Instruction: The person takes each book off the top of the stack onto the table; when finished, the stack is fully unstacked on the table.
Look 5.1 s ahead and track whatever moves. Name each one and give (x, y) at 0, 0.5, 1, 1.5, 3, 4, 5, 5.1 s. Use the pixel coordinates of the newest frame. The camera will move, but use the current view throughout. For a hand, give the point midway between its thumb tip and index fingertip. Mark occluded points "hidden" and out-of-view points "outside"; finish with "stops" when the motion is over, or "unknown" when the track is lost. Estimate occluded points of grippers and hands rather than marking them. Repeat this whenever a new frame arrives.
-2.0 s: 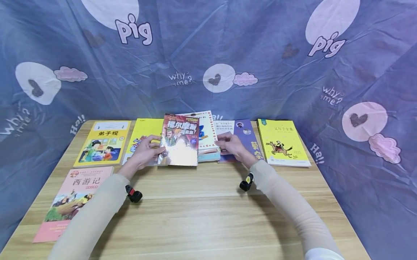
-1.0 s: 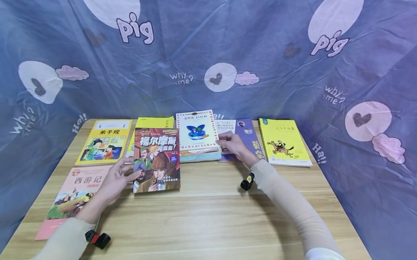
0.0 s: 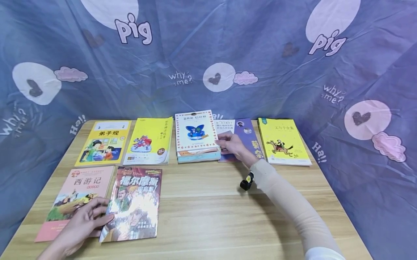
white book with blue butterfly: (196, 130) (196, 130) (196, 130) (196, 130) (194, 130) (200, 134) (211, 146) (213, 151)
left hand: (114, 210) (116, 209) (135, 175) (158, 148) (180, 142) stops
right hand: (220, 140) (220, 140) (219, 140) (220, 140) (218, 132) (224, 135) (237, 145) (238, 150)

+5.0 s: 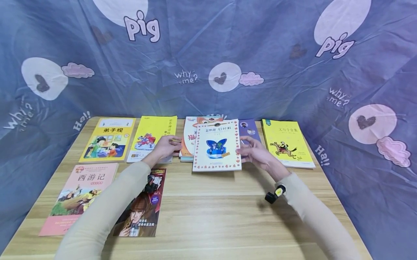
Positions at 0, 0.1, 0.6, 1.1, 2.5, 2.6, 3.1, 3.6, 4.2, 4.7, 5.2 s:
white book with blue butterfly: (217, 145) (218, 150) (216, 180) (203, 201) (193, 200) stops
book with orange cartoon cat: (192, 133) (192, 133) (192, 133) (192, 133) (192, 133) (192, 133) (192, 133) (204, 136) (205, 136) (210, 140) (225, 145)
right hand: (241, 146) (243, 151) (241, 180) (227, 201) (232, 174) (233, 167) (229, 144) (223, 142) (223, 141) (230, 143) (246, 145)

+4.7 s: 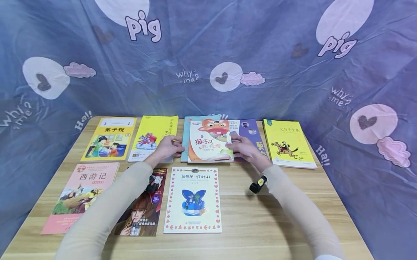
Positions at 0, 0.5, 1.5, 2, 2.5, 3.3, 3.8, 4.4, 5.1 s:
book with orange cartoon cat: (210, 139) (225, 144) (253, 173) hidden hidden (249, 198) stops
right hand: (231, 143) (247, 145) (278, 175) unknown

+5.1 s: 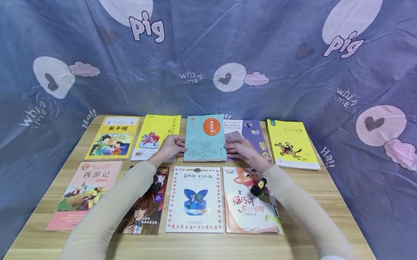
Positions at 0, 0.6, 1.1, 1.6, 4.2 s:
teal book with orange oval: (205, 137) (205, 138) (215, 139) (231, 140) hidden
left hand: (189, 145) (190, 145) (195, 144) (198, 156) (197, 156)
right hand: (230, 144) (223, 144) (235, 143) (252, 145) unknown

